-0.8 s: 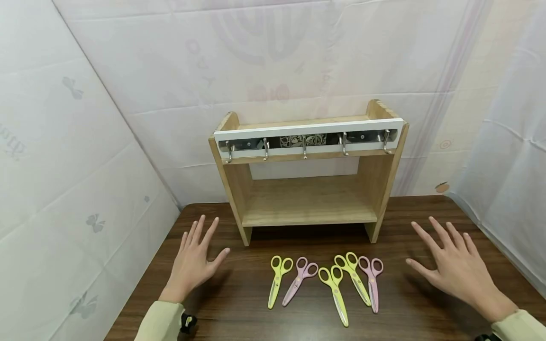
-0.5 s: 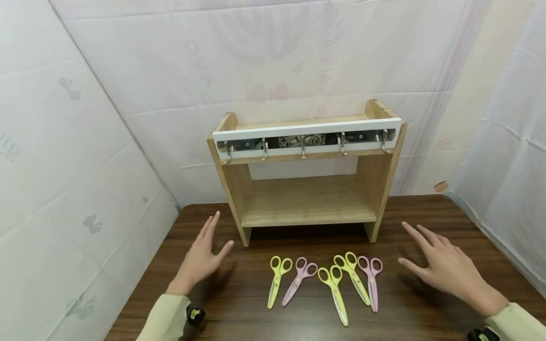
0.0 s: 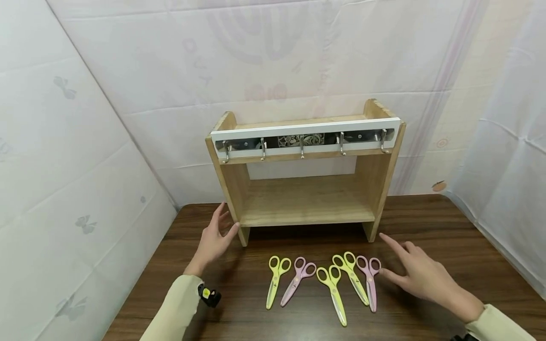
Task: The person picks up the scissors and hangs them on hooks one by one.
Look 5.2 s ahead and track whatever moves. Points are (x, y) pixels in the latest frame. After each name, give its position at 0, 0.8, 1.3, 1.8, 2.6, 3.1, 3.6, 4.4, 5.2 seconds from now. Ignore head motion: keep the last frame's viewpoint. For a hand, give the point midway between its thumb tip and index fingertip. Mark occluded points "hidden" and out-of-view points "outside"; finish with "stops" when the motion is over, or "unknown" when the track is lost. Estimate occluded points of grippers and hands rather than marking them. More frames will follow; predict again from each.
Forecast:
pink scissors: (370, 279) (370, 277) (375, 278) (382, 272) (383, 270) (389, 250) (393, 200) (390, 168) (385, 170)
right hand: (373, 254) (356, 277) (368, 277) (387, 286) (395, 286) (400, 260) (405, 208) (393, 181) (387, 184)

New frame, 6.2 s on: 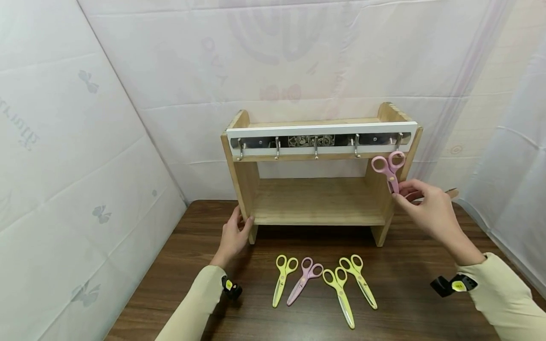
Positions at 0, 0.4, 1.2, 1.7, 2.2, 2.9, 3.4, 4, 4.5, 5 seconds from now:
yellow scissors: (358, 277) (358, 277) (358, 277) (358, 277) (359, 276) (361, 274) (363, 273) (367, 268) (369, 267) (374, 226)
right hand: (390, 194) (390, 194) (379, 230) (359, 260) (354, 277) (357, 283) (362, 283) (371, 280) (372, 278) (379, 236)

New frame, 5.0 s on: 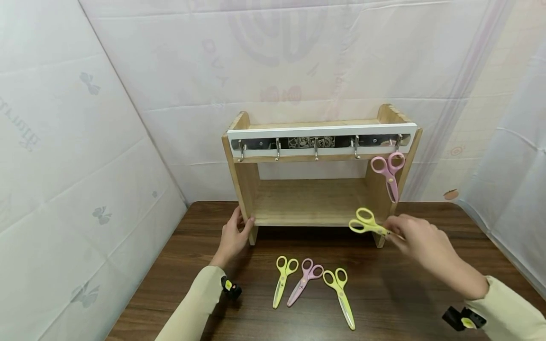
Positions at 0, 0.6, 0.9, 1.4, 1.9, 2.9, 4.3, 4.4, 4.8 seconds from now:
yellow scissors: (374, 226) (366, 176) (360, 175) (358, 179) (356, 178) (350, 176) stops
right hand: (379, 237) (368, 189) (360, 187) (357, 191) (354, 194) (350, 194) (351, 220) (348, 227) (336, 260)

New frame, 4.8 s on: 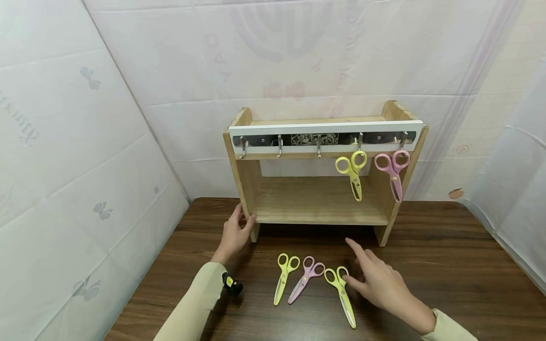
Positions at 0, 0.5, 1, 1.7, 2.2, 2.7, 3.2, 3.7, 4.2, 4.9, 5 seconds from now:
yellow scissors: (342, 291) (342, 291) (342, 291) (344, 290) (341, 292) (343, 290) (346, 288) (345, 288) (345, 287) (341, 225) (339, 215)
right hand: (338, 259) (330, 282) (329, 292) (332, 295) (347, 298) (351, 301) (355, 301) (355, 301) (355, 300) (351, 235) (349, 226)

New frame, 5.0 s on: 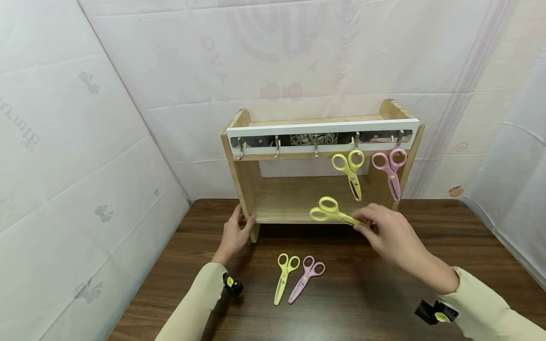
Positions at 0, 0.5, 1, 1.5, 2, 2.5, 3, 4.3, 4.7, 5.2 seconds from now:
yellow scissors: (336, 214) (327, 186) (318, 174) stops
right hand: (347, 225) (335, 201) (321, 193) (321, 194) (319, 197) (314, 198) (313, 198) (312, 222) (298, 257) (291, 280)

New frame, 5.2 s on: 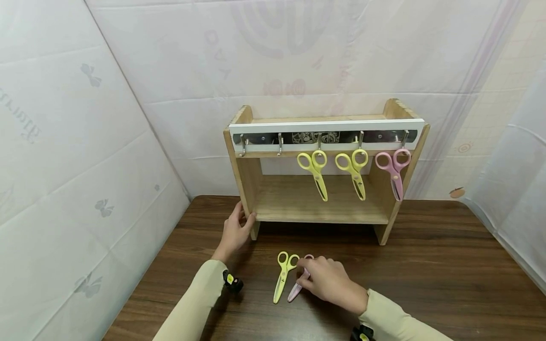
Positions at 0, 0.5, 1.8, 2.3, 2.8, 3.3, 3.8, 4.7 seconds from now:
pink scissors: (304, 277) (303, 278) (310, 279) (311, 286) (324, 286) stops
right hand: (291, 279) (287, 285) (298, 297) (307, 296) (325, 290) (325, 284) (333, 290) (332, 288)

